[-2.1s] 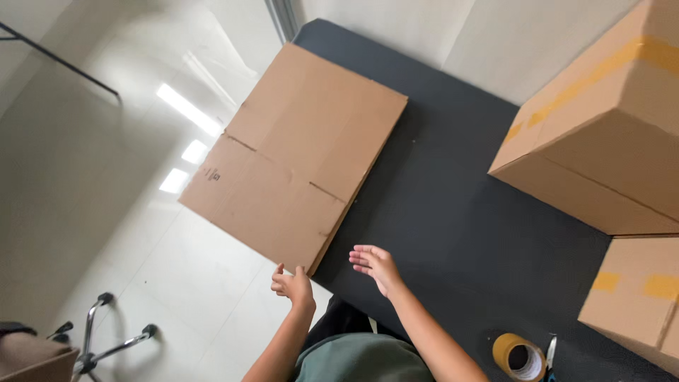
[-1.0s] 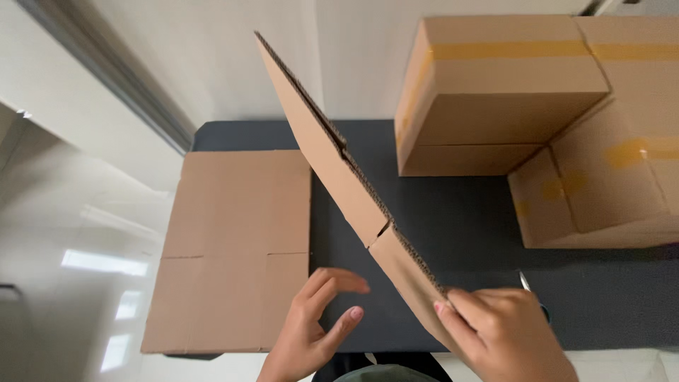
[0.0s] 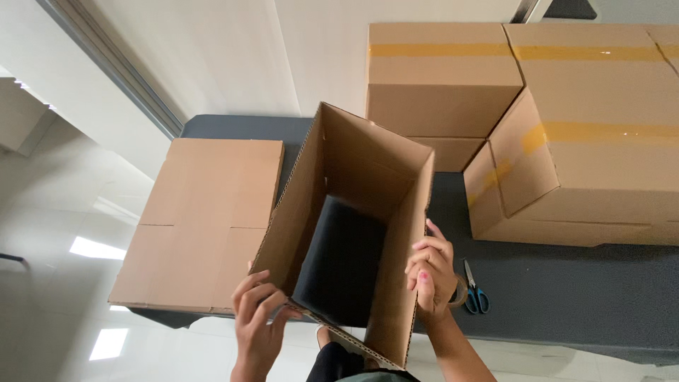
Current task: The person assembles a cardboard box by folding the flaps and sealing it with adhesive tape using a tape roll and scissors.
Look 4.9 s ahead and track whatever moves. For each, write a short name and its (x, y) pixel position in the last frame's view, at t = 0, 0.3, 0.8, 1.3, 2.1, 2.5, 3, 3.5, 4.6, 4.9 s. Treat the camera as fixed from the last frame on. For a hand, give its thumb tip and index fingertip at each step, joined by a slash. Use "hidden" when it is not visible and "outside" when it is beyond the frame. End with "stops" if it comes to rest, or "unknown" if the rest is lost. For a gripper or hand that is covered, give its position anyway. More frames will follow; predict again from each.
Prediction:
brown cardboard box: (348, 233) (361, 235) (355, 212) (385, 208) (363, 217) (369, 219) (373, 215) (364, 213) (365, 217) (372, 222)
left hand: (296, 302)/(287, 299) (244, 260)/(232, 257) (245, 165)/(249, 151) (299, 195)/(317, 166) (266, 182)/(257, 145) (320, 199)/(310, 166) (253, 262)/(304, 256) (291, 232)/(256, 207) (383, 247)/(357, 208) (353, 222)/(353, 195)
right hand: (428, 269)/(410, 291) (424, 296)/(413, 299) (304, 260)/(321, 264) (298, 263)/(316, 267) (509, 212)/(498, 189) (404, 243)/(388, 219) (495, 215)/(434, 218) (446, 236)/(447, 208) (384, 237)/(384, 210) (392, 235)/(395, 212)

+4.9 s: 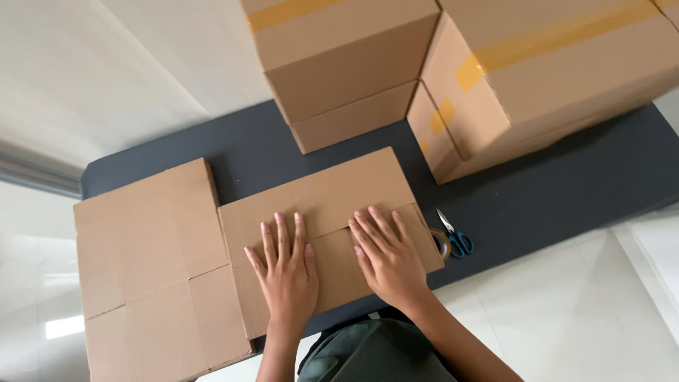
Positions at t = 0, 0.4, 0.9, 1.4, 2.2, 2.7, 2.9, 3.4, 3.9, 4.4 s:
brown cardboard box: (329, 239) (334, 233) (332, 232) (328, 237) (315, 235) stops
roll of yellow-brown packing tape: (438, 245) (438, 245) (431, 246) (476, 231) (291, 245) (292, 249) (292, 249) (294, 247) (294, 240) (291, 247)
left hand: (309, 246)/(297, 215) (329, 252)/(300, 222) (330, 252)/(300, 224) (321, 255)/(297, 227) (255, 284)/(255, 257) (261, 281)/(257, 263) (261, 276)/(260, 264) (265, 260)/(270, 263) (257, 264)/(263, 258) (270, 284)/(263, 274)
right hand: (356, 248)/(349, 221) (376, 244)/(371, 223) (438, 273)/(431, 250) (504, 252)/(495, 237) (302, 233)/(296, 236) (306, 242)/(299, 241) (303, 244)/(296, 242) (301, 239)/(295, 246) (303, 227)/(293, 229) (300, 239)/(293, 239)

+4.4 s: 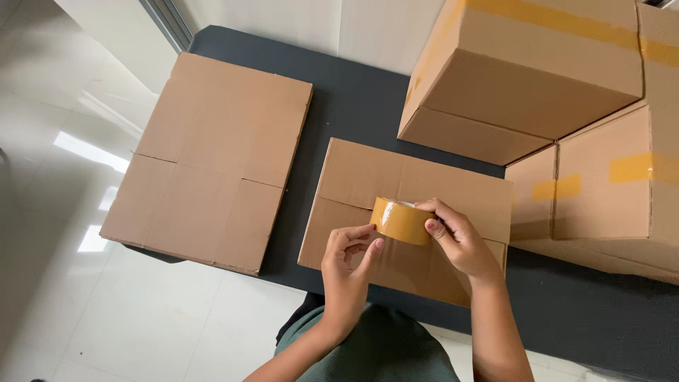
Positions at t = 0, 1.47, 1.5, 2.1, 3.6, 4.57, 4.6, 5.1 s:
roll of yellow-brown packing tape: (403, 221) (394, 228) stops
left hand: (380, 241)/(374, 228) (363, 236)/(368, 244) (363, 236)/(368, 244) (364, 243)/(366, 246) (340, 226)/(338, 230) (357, 230)/(356, 243) (356, 230)/(355, 244) (363, 235)/(349, 215)
right hand: (427, 221)/(409, 215) (416, 235)/(402, 232) (416, 235)/(402, 232) (416, 241)/(402, 234) (410, 234)/(401, 236) (409, 233)/(399, 230) (409, 234)/(398, 232) (409, 242)/(398, 237)

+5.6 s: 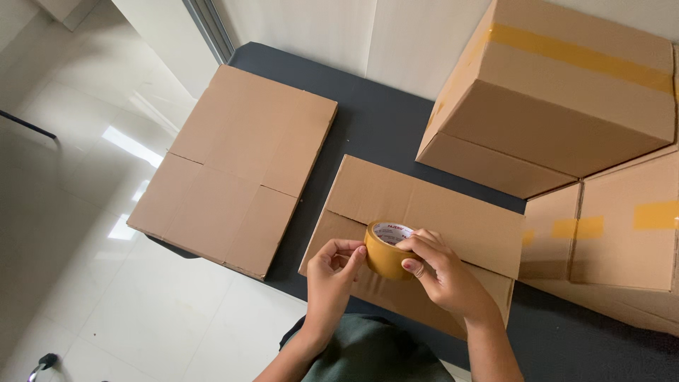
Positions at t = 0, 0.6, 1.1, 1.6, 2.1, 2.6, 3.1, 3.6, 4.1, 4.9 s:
roll of yellow-brown packing tape: (392, 249) (394, 247) (393, 247) (390, 248) (391, 250) (389, 231) (410, 231) (433, 238) stops
left hand: (363, 247)/(366, 247) (357, 246)/(360, 255) (344, 247)/(355, 247) (334, 246)/(332, 235) (370, 249)/(364, 241) (359, 223)/(358, 225) (301, 187)/(302, 195) (255, 191)/(255, 190) (354, 199)/(343, 183) (351, 193)/(354, 190)
right hand: (404, 261)/(395, 256) (405, 258)/(396, 255) (403, 255)/(397, 249) (403, 257)/(395, 253) (402, 256)/(392, 256) (390, 245)/(411, 225) (422, 239)/(429, 221) (450, 245)/(453, 219) (438, 246)/(446, 223) (435, 245)/(441, 220)

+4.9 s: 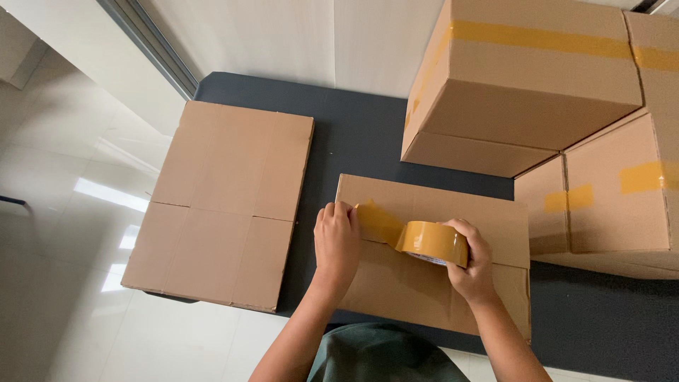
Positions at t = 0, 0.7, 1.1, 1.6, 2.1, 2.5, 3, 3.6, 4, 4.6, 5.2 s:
roll of yellow-brown packing tape: (436, 243) (436, 242) (433, 241) (432, 253) (427, 254) (427, 258) (428, 258) (427, 254) (431, 253) (503, 261) (567, 279)
left hand: (351, 212)/(353, 208) (359, 211)/(358, 208) (342, 207)/(339, 208) (292, 231)/(289, 235) (293, 233)/(289, 237) (322, 243)/(319, 250) (323, 249)/(322, 263) (346, 258)/(323, 217) (315, 226)/(314, 229) (373, 299)/(369, 211) (374, 300)/(377, 209)
right hand: (444, 248)/(446, 224) (449, 247)/(448, 225) (443, 245)/(449, 228) (431, 253)/(446, 240) (431, 253)/(438, 238) (429, 262)/(438, 243) (433, 262)/(437, 244) (430, 254)/(436, 244) (435, 254)/(441, 243) (515, 262)/(512, 246) (583, 287)/(581, 265)

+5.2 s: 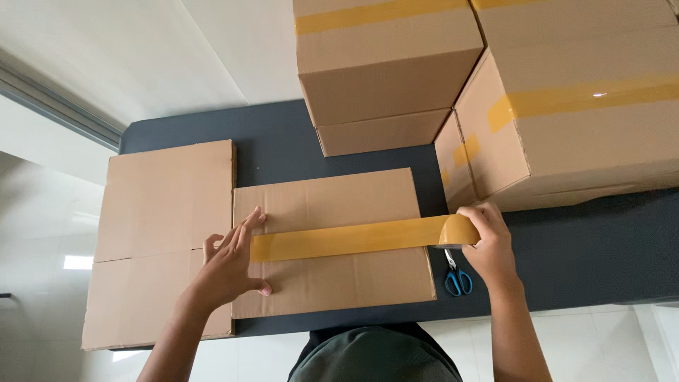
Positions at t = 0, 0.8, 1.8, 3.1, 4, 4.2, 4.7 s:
brown cardboard box: (331, 242) (331, 242) (324, 238) (340, 227) (334, 242) (333, 235) (348, 218)
roll of yellow-brown packing tape: (455, 230) (443, 235) (442, 233) (256, 247) (296, 249) (288, 243) (288, 226)
left hand: (275, 302)/(259, 215) (296, 276)/(258, 243) (305, 252)/(267, 228) (246, 265)/(272, 256) (227, 289)/(210, 252) (231, 285)/(212, 244) (299, 269)/(263, 221)
right hand: (473, 234)/(459, 214) (456, 240)/(447, 221) (459, 240)/(448, 214) (277, 251)/(274, 230) (315, 241)/(306, 224) (318, 242)/(296, 220) (315, 240)/(300, 198)

